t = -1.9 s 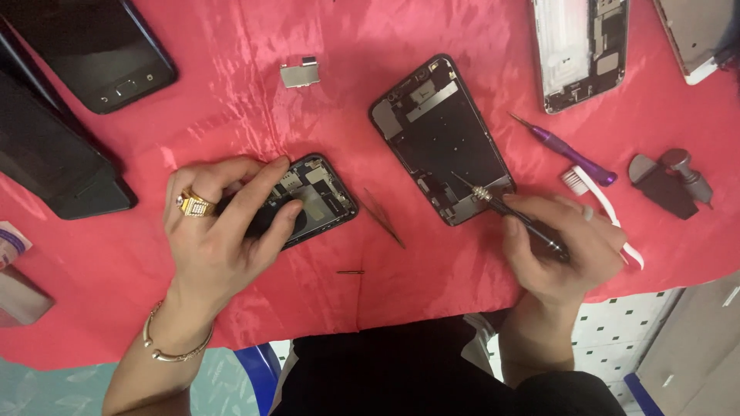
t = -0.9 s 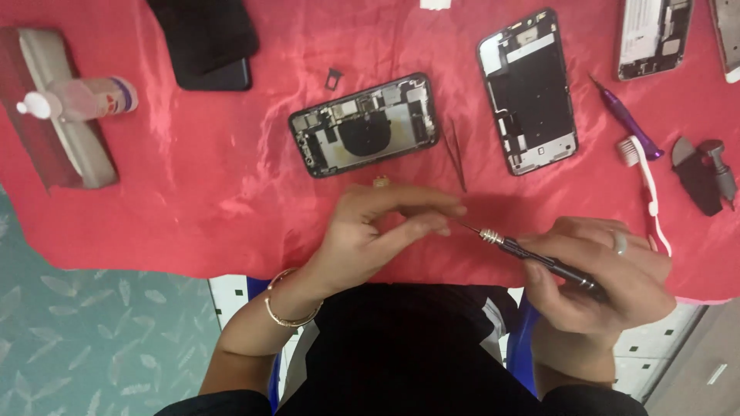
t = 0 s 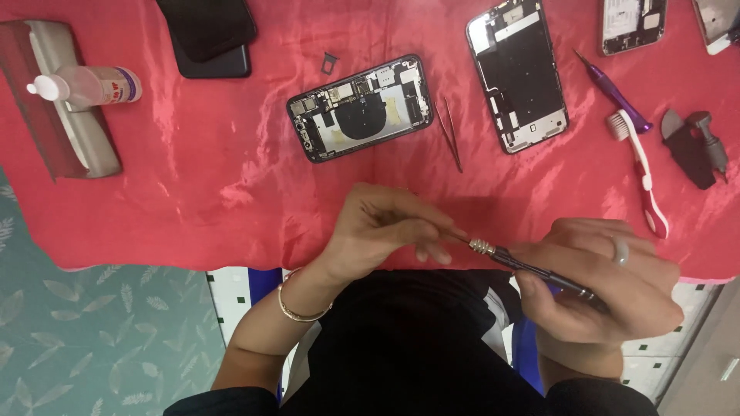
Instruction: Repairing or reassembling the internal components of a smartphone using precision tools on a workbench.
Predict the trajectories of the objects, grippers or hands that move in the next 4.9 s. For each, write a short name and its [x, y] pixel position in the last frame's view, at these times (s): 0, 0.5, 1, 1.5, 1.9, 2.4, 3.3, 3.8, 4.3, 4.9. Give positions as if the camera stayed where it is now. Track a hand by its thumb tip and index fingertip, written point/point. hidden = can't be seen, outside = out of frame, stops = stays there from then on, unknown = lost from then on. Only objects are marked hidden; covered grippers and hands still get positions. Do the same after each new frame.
black precision screwdriver with silver collar: [530, 269] [535, 275] [518, 257] [511, 242] [513, 235] [516, 238] [489, 221] [469, 203] [475, 159] [401, 76]
left hand: [438, 227]/[453, 225] [448, 231]/[463, 230] [436, 227]/[447, 216] [430, 221]/[441, 211] [434, 219]/[444, 209] [442, 224]/[449, 217] [417, 213]/[412, 207] [399, 195]/[390, 192] [373, 167]/[363, 138] [370, 133]/[360, 86]
right hand: [514, 261]/[529, 248] [514, 268]/[529, 254] [501, 246]/[504, 241] [504, 231]/[508, 225] [514, 222]/[510, 218] [505, 241]/[509, 223] [477, 229]/[492, 215] [462, 216]/[476, 193] [446, 166]/[466, 144] [385, 70]/[391, 63]

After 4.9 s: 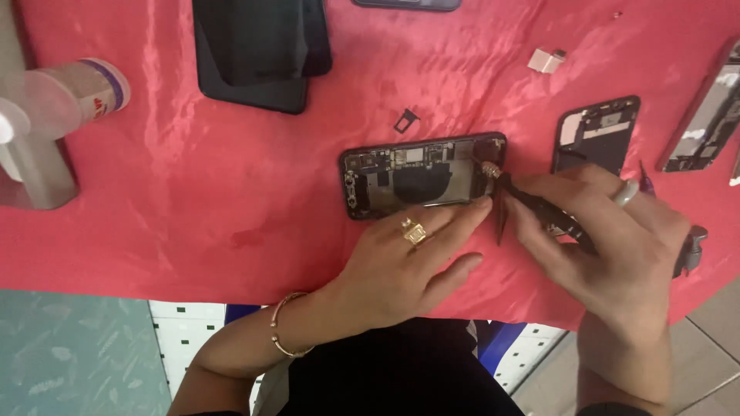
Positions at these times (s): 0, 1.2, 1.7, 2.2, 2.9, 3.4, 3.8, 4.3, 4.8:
black precision screwdriver with silver collar: [536, 206] [505, 184] [504, 181] [499, 173] [511, 170] [532, 176] [529, 166] [521, 161] [517, 165]
left hand: [480, 254]/[485, 202] [471, 231]/[469, 174] [465, 231]/[470, 187] [459, 231]/[464, 207] [435, 245]/[451, 232] [460, 233]/[470, 240] [462, 215]/[475, 222] [457, 218]/[466, 232] [459, 220]/[464, 235]
right hand: [512, 185]/[527, 185] [494, 171]/[505, 167] [481, 167]/[501, 157] [482, 156]/[527, 184] [485, 162]/[504, 153] [508, 171]/[518, 153] [504, 164]/[513, 149] [503, 159]/[514, 150] [501, 157]/[518, 150]

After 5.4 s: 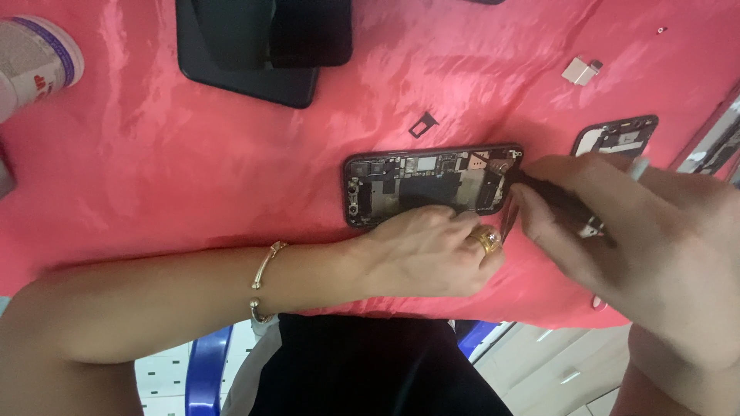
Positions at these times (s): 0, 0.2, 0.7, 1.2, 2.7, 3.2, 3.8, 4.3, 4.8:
black precision screwdriver with silver collar: [546, 193] [543, 189] [527, 198] [510, 198] [511, 195] [508, 197] [511, 197] [512, 191] [514, 198]
left hand: [470, 243]/[469, 258] [457, 236]/[460, 259] [454, 237]/[459, 259] [451, 231]/[456, 258] [451, 228]/[453, 256] [457, 238]/[455, 258] [456, 240]/[454, 256] [457, 239]/[451, 258] [463, 243]/[457, 255]
right hand: [528, 181]/[541, 177] [526, 178]/[539, 164] [515, 178]/[505, 170] [515, 190]/[490, 183] [496, 186]/[533, 200] [502, 175]/[516, 182] [500, 185]/[516, 166] [493, 175]/[536, 206] [505, 182]/[519, 179]

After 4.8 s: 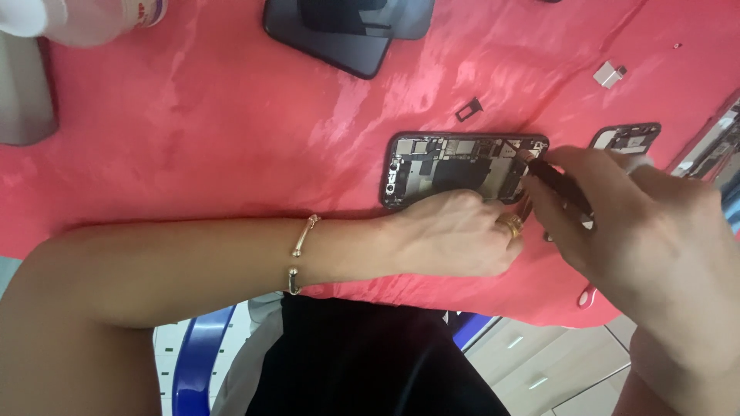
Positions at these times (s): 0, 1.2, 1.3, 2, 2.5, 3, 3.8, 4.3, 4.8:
black precision screwdriver with silver collar: [555, 183] [631, 252] [608, 260] [557, 262] [569, 266] [576, 272] hidden hidden [561, 305]
left hand: [490, 230]/[483, 241] [485, 237]/[480, 263] [490, 237]/[486, 261] [523, 256]/[513, 255] [536, 259]/[523, 256] [542, 265]/[526, 265] unknown
right hand: [546, 168]/[562, 165] [623, 244]/[627, 234] [603, 255]/[606, 247] [551, 262]/[558, 256] [561, 260]/[570, 256] [566, 263]/[577, 253] unknown

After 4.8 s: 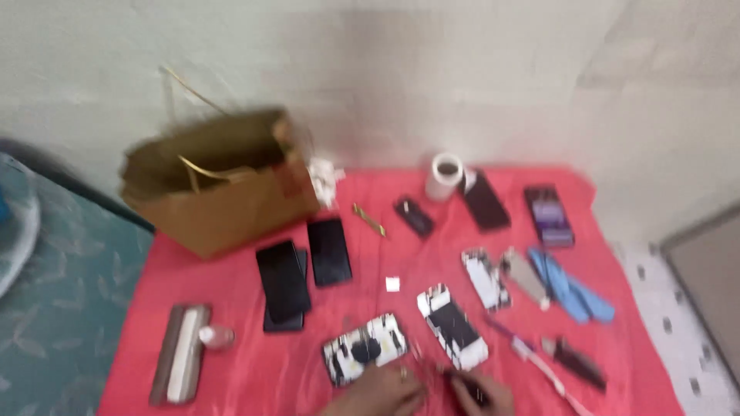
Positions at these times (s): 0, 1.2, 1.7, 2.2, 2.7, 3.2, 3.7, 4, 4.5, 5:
black precision screwdriver with silver collar: [469, 387] [491, 322] [482, 322] [476, 323] [473, 322] [474, 325] [462, 365] [460, 381] [451, 366] [451, 366]
left hand: [416, 400]/[407, 403] [418, 353]/[416, 351] [417, 346]/[418, 346] [415, 343]/[417, 344] [415, 345]/[417, 346] [416, 345]/[416, 347] [406, 332]/[412, 324] [405, 340]/[413, 337] [407, 347]/[413, 341] [409, 348]/[413, 337]
right hand: [452, 385]/[448, 373] [489, 320]/[491, 316] [478, 321]/[484, 318] [470, 320]/[476, 317] [468, 321]/[473, 317] [470, 323]/[476, 320] [453, 363]/[459, 357] [455, 381]/[460, 373] stops

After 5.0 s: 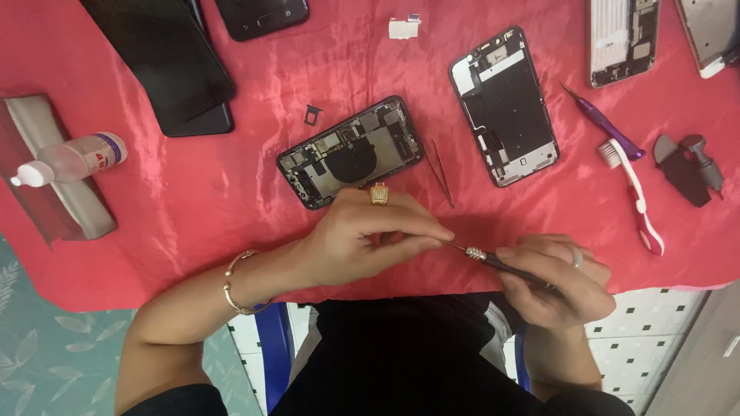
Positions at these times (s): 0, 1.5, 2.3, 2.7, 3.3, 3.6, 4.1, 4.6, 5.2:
black precision screwdriver with silver collar: [511, 270] [495, 254] [493, 249] [495, 246] [505, 222] [474, 199] [457, 190] [453, 186] [445, 188]
left hand: [438, 247]/[450, 232] [422, 243]/[421, 240] [420, 235]/[421, 232] [422, 236]/[422, 230] [414, 202]/[394, 204] [407, 192]/[399, 188] [386, 203]/[412, 198] [388, 203]/[402, 200] [387, 202]/[399, 202]
right hand: [497, 267]/[508, 251] [499, 256]/[503, 246] [492, 255]/[500, 239] [496, 248]/[500, 236] [486, 215]/[504, 207] [454, 192]/[467, 185] [443, 181]/[450, 174] [442, 174]/[449, 172] [428, 178]/[446, 174]

